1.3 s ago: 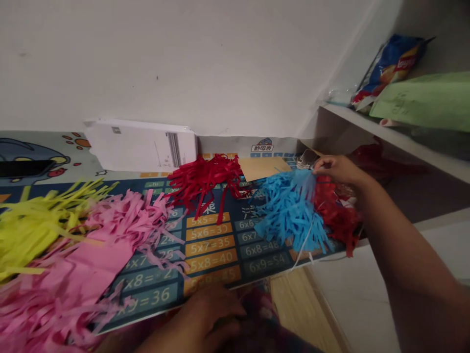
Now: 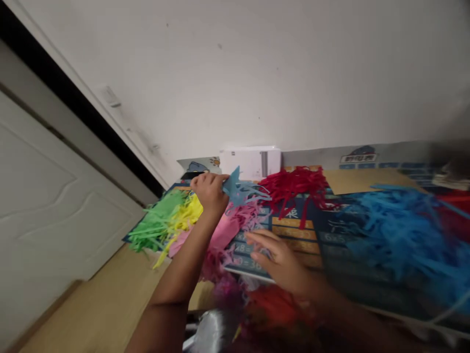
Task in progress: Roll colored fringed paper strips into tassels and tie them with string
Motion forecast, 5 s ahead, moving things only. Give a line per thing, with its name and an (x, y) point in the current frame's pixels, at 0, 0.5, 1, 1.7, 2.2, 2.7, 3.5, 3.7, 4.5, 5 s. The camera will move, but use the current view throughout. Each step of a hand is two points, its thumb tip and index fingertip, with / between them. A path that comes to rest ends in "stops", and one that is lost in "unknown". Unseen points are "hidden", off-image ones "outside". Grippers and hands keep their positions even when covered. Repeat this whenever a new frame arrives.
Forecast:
blue fringed paper strip: (235, 188) (242, 218) (306, 243) (292, 250) (302, 251) (300, 250) (307, 247) (310, 245) (302, 247) (300, 246)
left hand: (221, 184)/(228, 179) (230, 218)/(232, 212) (292, 256)/(299, 253) (248, 234)/(250, 231) (291, 245)/(286, 250) (290, 240)/(287, 242) (291, 243)/(296, 243) (296, 258)/(296, 248) (289, 248)/(294, 249) (285, 238)/(284, 243)
right hand: (256, 254)/(245, 238) (230, 229)/(223, 219) (340, 248)/(334, 238) (321, 268)/(313, 265) (314, 246)/(320, 258) (311, 244)/(319, 253) (320, 248)/(318, 243) (332, 256)/(323, 253) (313, 254)/(311, 259) (316, 246)/(321, 252)

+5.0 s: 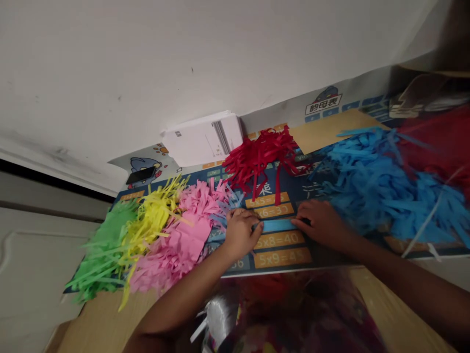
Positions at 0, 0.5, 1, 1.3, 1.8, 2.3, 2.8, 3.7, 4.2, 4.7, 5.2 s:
blue fringed paper strip: (278, 226) (281, 225) (274, 222) (282, 225) (281, 225) (284, 223) (282, 223) (275, 250) (309, 313) (279, 291) (265, 283)
left hand: (261, 222)/(261, 228) (264, 227)/(270, 225) (269, 225)/(267, 228) (264, 230)/(265, 231) (262, 225)/(261, 229) (279, 230)/(275, 228) (269, 224)/(268, 226) (276, 258)/(292, 257) (301, 290)/(305, 285) (289, 280)/(292, 276) (268, 246)/(268, 250)
right hand: (293, 219)/(299, 223) (292, 221)/(293, 222) (285, 224)/(286, 225) (301, 220)/(303, 224) (299, 217)/(304, 219) (292, 218)/(297, 222) (297, 216)/(299, 218) (288, 253)/(281, 251) (305, 297)/(308, 283) (294, 262)/(297, 267) (303, 175)/(303, 179)

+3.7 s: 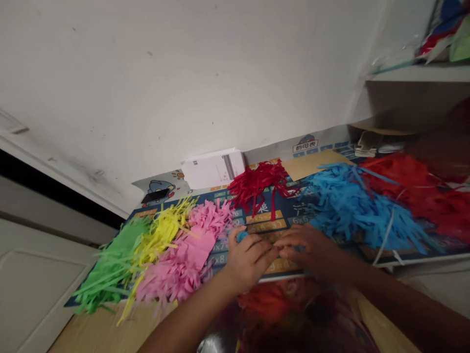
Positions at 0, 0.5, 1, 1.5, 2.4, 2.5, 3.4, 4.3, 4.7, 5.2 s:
blue fringed paper strip: (269, 245) (293, 287) (271, 275) (260, 272) (270, 267) (270, 267) (271, 262) (273, 262) (287, 260) (291, 255)
left hand: (269, 250)/(281, 248) (285, 266)/(289, 266) (277, 261)/(281, 263) (263, 240)/(264, 249) (281, 257)/(284, 258) (281, 257)/(286, 260) (285, 254)/(285, 254) (288, 256)/(288, 255) (287, 261)/(295, 259) (290, 258)/(296, 257)
right hand: (278, 247)/(274, 248) (289, 272)/(294, 270) (282, 252)/(285, 257) (294, 196)/(294, 199) (290, 255)/(292, 253) (291, 255)/(294, 253) (290, 256)/(291, 255) (292, 255)/(295, 259) (298, 256)/(294, 254) (300, 255)/(294, 253)

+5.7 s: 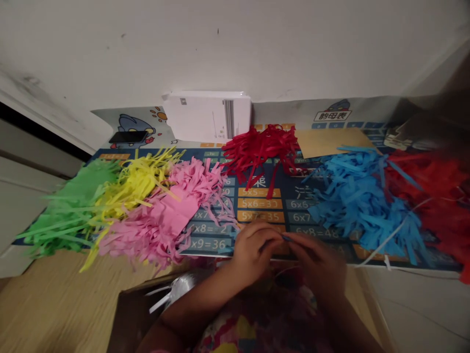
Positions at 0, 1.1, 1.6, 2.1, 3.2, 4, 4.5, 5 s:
blue fringed paper strip: (279, 240) (271, 258) (274, 255) (288, 290) (249, 275) (253, 280) (275, 278) hidden
white string: (383, 242) (383, 242) (374, 237) (306, 228) (280, 230) (260, 236) (305, 245) (352, 255)
left hand: (280, 237)/(283, 240) (286, 241)/(282, 242) (291, 243)/(290, 247) (324, 265)/(314, 269) (254, 247)/(253, 243) (264, 252)/(255, 250) (271, 283)/(274, 278) (279, 314)/(284, 306)
right hand: (292, 242)/(284, 236) (361, 183)/(355, 183) (404, 199)/(412, 209) (315, 240)/(311, 243) (293, 237)/(293, 239) (263, 251)/(257, 233) unknown

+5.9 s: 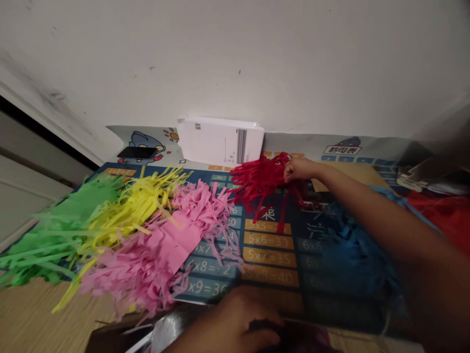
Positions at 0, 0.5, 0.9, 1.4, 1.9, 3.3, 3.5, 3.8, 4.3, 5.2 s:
red fringed paper strip: (268, 174) (268, 178) (279, 171) (278, 171) (257, 150) (284, 263) (287, 256) (289, 257) (301, 260) (283, 263)
left hand: (281, 346)/(289, 333) (283, 275)/(285, 275) (281, 179)/(278, 180) (272, 171)/(273, 172) (226, 115)/(230, 112) (259, 286)/(285, 272) (285, 284)/(297, 273) (303, 295)/(308, 279) (290, 273)/(297, 259) (271, 254)/(269, 256)
right hand: (286, 180)/(287, 181) (284, 183)/(289, 181) (287, 181)/(290, 180) (275, 200)/(276, 193) (261, 195)/(272, 188) unknown

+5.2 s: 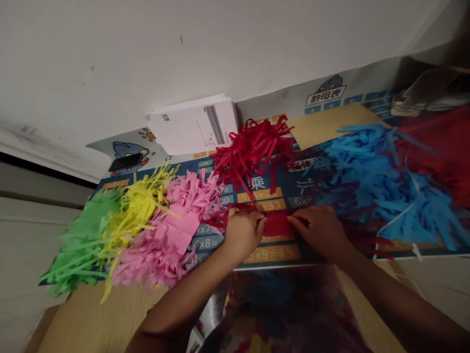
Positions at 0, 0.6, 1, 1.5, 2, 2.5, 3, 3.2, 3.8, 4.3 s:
red fringed paper strip: (277, 224) (278, 221) (288, 221) (281, 216) (276, 219) (274, 217) (275, 216) (277, 218) (276, 220) (273, 216)
left hand: (264, 219)/(264, 221) (265, 214)/(261, 214) (271, 229)/(270, 227) (264, 222)/(267, 218) (264, 229)/(267, 228) (259, 214)/(255, 220) (261, 216)/(263, 212) (268, 228)/(266, 221) (263, 221)/(266, 214) (263, 220)/(264, 221)
right hand: (289, 215)/(293, 222) (289, 212)/(295, 218) (310, 209)/(307, 203) (301, 215)/(291, 210) (293, 221)/(289, 225) (289, 211)/(298, 217) (290, 213)/(293, 215) (291, 218)/(290, 223) (288, 221)/(285, 215) (284, 216)/(285, 219)

